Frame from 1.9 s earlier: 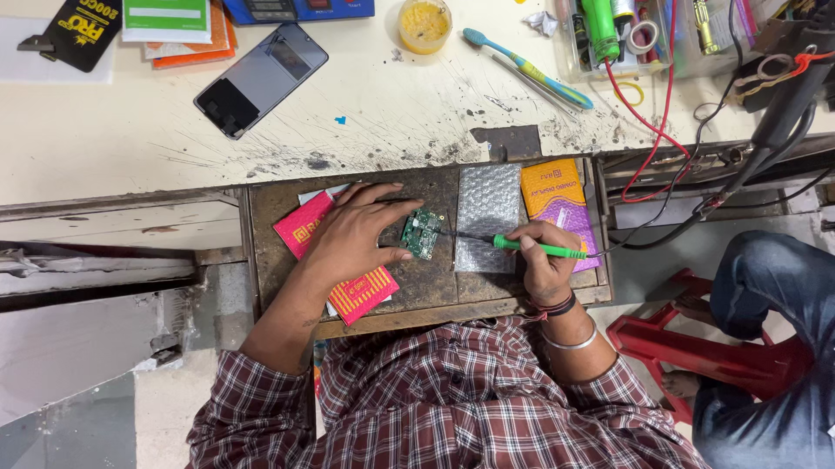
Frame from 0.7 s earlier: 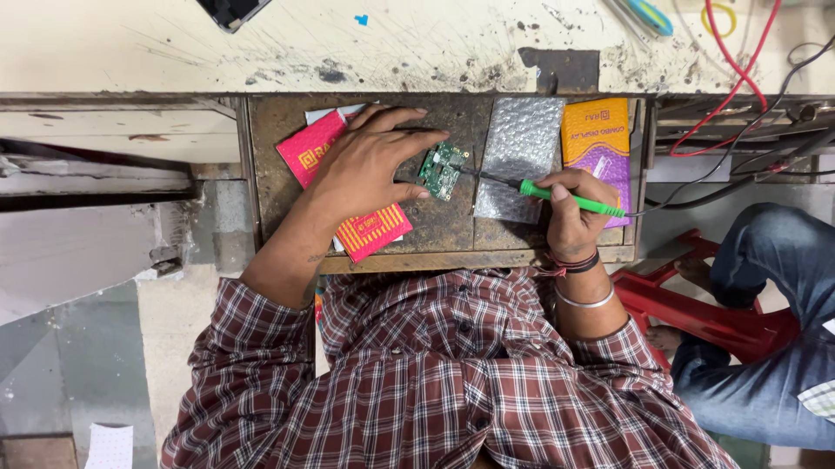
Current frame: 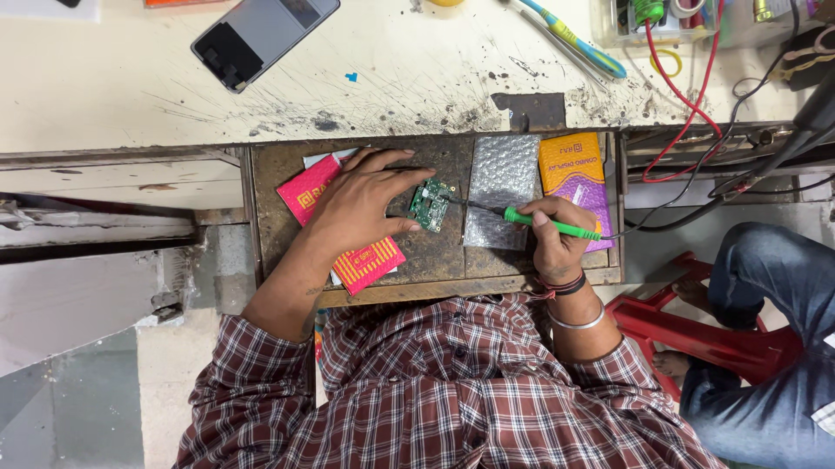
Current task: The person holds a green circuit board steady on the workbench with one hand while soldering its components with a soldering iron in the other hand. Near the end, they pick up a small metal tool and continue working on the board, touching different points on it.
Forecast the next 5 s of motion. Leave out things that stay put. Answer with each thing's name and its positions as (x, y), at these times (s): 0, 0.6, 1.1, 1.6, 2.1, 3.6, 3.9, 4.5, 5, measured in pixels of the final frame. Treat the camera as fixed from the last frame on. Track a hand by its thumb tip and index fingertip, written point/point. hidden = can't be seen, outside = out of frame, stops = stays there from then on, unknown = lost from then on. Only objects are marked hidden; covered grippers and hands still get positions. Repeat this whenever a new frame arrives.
green circuit board: (431, 205) (431, 205) (434, 205) (441, 205) (438, 205) (440, 209) (440, 209) (427, 111) (423, 104)
green-handled soldering iron: (517, 216) (518, 218) (519, 215) (525, 214) (527, 213) (537, 217) (547, 208) (577, 107) (533, 78)
left hand: (414, 233)/(430, 173) (417, 235)/(431, 172) (417, 234)/(433, 172) (423, 232)/(438, 171) (422, 233)/(437, 169) (423, 239)/(442, 175) (429, 239)/(444, 179) (423, 150)/(422, 65) (427, 146)/(409, 62)
right hand: (539, 211)/(526, 211) (540, 211)/(528, 212) (542, 211)/(528, 209) (548, 213)/(529, 208) (547, 217)/(529, 208) (547, 214)/(544, 211) (556, 208)/(550, 203) (597, 112)/(595, 100) (551, 59)/(554, 68)

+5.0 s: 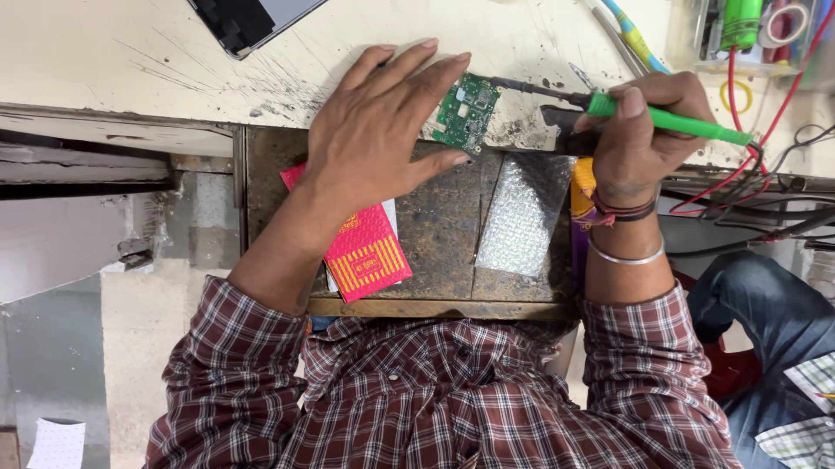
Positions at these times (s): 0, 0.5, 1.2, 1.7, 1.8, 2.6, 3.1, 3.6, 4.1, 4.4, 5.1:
green-handled soldering iron: (604, 106) (601, 116) (589, 124) (586, 122) (586, 122) (586, 124) (587, 123) (587, 121) (587, 121) (584, 120) (580, 118)
left hand: (462, 161)/(458, 59) (474, 155)/(449, 81) (467, 145)/(447, 88) (466, 143)/(448, 89) (466, 144)/(447, 89) (464, 146)/(449, 91) (464, 147)/(448, 92) (465, 142)/(449, 92) (466, 142)/(449, 92) (458, 135)/(450, 93) (454, 130)/(449, 93)
right hand: (635, 91)/(630, 97) (632, 107)/(623, 110) (611, 118)/(606, 114) (609, 115)/(604, 115) (609, 115)/(603, 116) (610, 117)/(602, 115) (611, 117)/(604, 115) (610, 114)/(604, 115) (609, 114)/(602, 115) (607, 114)/(600, 115) (601, 113)/(593, 113)

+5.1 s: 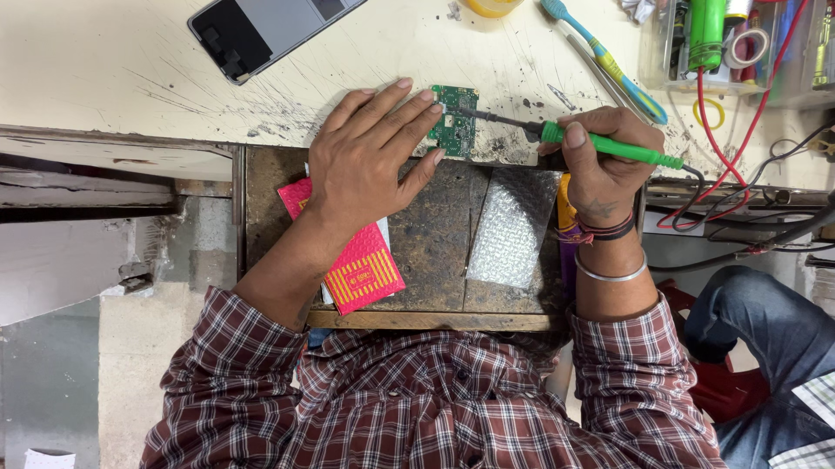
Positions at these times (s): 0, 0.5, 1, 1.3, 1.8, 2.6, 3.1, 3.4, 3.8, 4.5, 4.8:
green-handled soldering iron: (556, 133) (555, 134) (556, 133) (556, 133) (557, 131) (563, 127) (589, 126) (602, 110) (556, 137) (578, 21) outside
right hand: (574, 127)/(568, 128) (574, 125)/(569, 129) (573, 126)/(572, 128) (574, 126)/(571, 128) (573, 125)/(573, 127) (581, 121)/(574, 123) (612, 120)/(600, 120) (598, 133)/(607, 114) (560, 136)/(568, 139) (583, 31)/(596, 18) outside

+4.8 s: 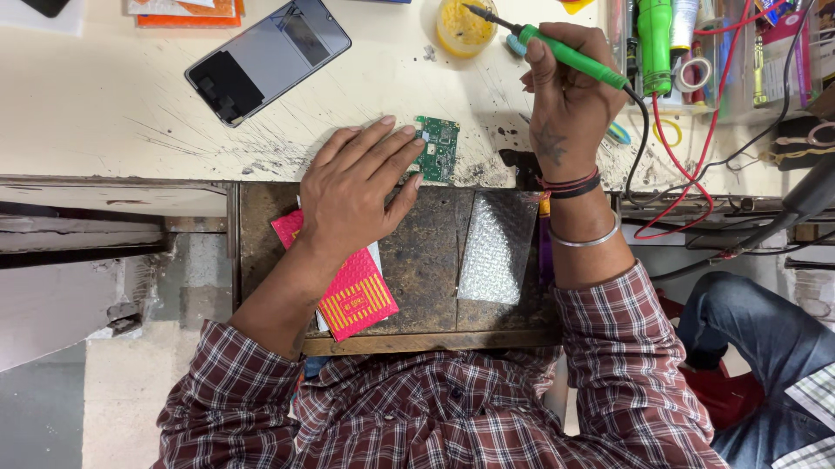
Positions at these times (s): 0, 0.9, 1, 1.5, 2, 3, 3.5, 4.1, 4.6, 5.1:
green-handled soldering iron: (534, 36) (549, 143) (547, 146) (534, 147) stops
right hand: (532, 42)/(545, 33) (576, 137)/(572, 136) (571, 139)/(568, 139) (552, 142)/(552, 145) stops

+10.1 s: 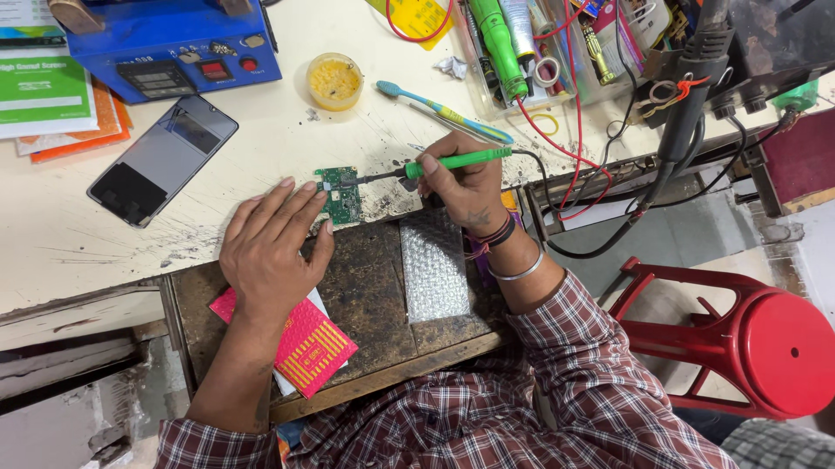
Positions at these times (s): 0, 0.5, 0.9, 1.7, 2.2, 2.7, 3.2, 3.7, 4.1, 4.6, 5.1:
green-handled soldering iron: (417, 169) (421, 169) (433, 163) (426, 165) stops
right hand: (428, 159)/(427, 164) (432, 157)/(431, 162) (448, 146)/(447, 153) (439, 149)/(439, 156) (433, 149)/(435, 157) stops

